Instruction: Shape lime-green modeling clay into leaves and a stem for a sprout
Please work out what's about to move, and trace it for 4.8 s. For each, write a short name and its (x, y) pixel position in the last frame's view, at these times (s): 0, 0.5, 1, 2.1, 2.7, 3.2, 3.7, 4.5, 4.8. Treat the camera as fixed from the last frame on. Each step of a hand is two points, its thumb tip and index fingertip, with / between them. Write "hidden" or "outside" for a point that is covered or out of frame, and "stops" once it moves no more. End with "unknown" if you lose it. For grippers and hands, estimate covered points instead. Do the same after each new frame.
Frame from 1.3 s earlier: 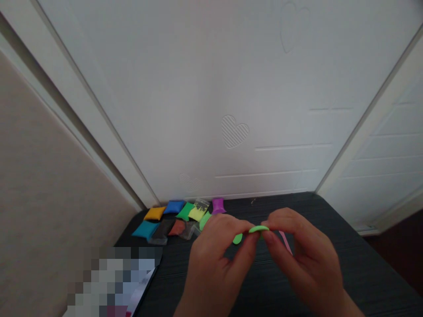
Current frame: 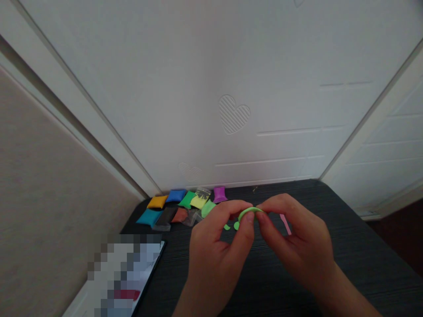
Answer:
flattened lime-green clay piece: (250, 210) (256, 216) (256, 215) (264, 239) (254, 206) (255, 208) (258, 212) (252, 208) (255, 209)
left hand: (248, 219)/(252, 210) (251, 225)/(257, 216) (247, 223)/(253, 208) (247, 236)/(260, 229) (245, 216)/(249, 212) (248, 219)/(254, 209) (249, 221)/(251, 208) (242, 216)/(248, 206) (245, 217)/(252, 212)
right hand: (260, 220)/(258, 216) (265, 221)/(261, 217) (263, 223)/(260, 214) (272, 241)/(266, 232) (254, 215)/(251, 216) (262, 217)/(258, 211) (264, 220)/(260, 211) (258, 219)/(255, 211) (257, 217)/(257, 211)

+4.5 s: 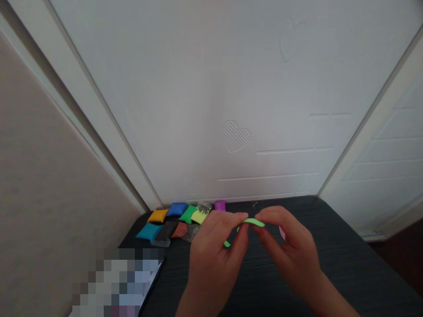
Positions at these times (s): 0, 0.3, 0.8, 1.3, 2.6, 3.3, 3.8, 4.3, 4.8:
flattened lime-green clay piece: (252, 221) (255, 221) (253, 219) (253, 213) (253, 229) (252, 232) (255, 230) (251, 234) (251, 236)
left hand: (244, 228)/(249, 219) (246, 230)/(253, 225) (242, 227)/(247, 227) (247, 224)/(251, 221) (248, 240)/(252, 222) (246, 244)/(248, 225) (253, 245)/(256, 221) (256, 242)/(262, 223) (257, 244)/(263, 224)
right hand: (258, 231)/(256, 224) (257, 230)/(257, 223) (254, 227)/(251, 232) (258, 219)/(253, 212) (256, 242)/(252, 220) (265, 234)/(255, 220) (261, 226)/(258, 231) (257, 229)/(254, 234) (256, 233)/(255, 240)

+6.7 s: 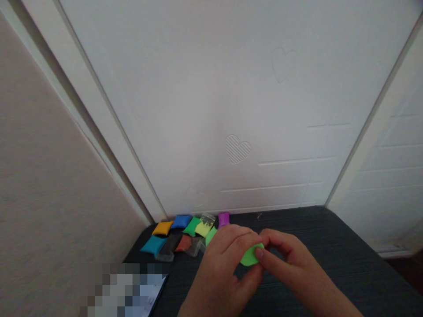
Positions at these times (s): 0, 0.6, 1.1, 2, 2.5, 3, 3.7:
flattened lime-green clay piece: (251, 255) (251, 256) (250, 258) (255, 245) (254, 244) (256, 247) (260, 248)
left hand: (254, 259)/(265, 243) (255, 257)/(267, 243) (255, 257)/(268, 247) (248, 253)/(253, 241) (252, 254)/(257, 240) (255, 255)/(260, 239) (257, 258)/(259, 244)
right hand: (255, 252)/(255, 261) (257, 253)/(258, 263) (256, 251)/(253, 259) (259, 242)/(262, 255) (259, 241)/(260, 254) (256, 245)/(255, 254) (260, 245)/(263, 258)

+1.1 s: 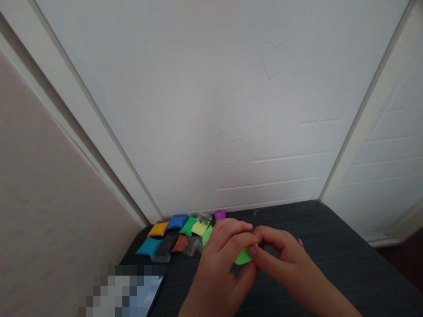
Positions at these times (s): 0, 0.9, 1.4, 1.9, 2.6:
flattened lime-green clay piece: (244, 256) (249, 242) (248, 242) (249, 244) (253, 246)
left hand: (249, 254)/(261, 244) (241, 251)/(246, 239) (245, 251)/(250, 237) (248, 253)/(253, 237) (250, 255)/(251, 241)
right hand: (249, 249)/(247, 257) (252, 239)/(255, 252) (253, 239)/(254, 251) (249, 242)/(249, 252) (253, 243)/(257, 255)

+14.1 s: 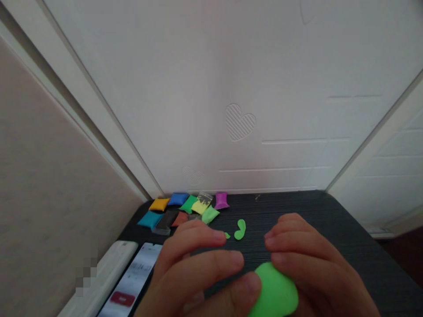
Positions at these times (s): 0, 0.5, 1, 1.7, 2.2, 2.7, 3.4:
flattened lime-green clay piece: (273, 291) (276, 289) (270, 282) (258, 230) (263, 238) (263, 243) (261, 249)
left hand: (240, 295)/(234, 293) (237, 299)/(238, 294) (238, 282)/(243, 280) (243, 226)/(243, 229) (250, 253)/(252, 224) (254, 262)/(256, 228) (258, 268)/(262, 237)
right hand: (284, 288)/(274, 270) (290, 279)/(292, 271) (290, 280)/(294, 286) (265, 249)/(265, 226) (269, 258)/(269, 227) (270, 264)/(269, 230) (270, 269)/(266, 237)

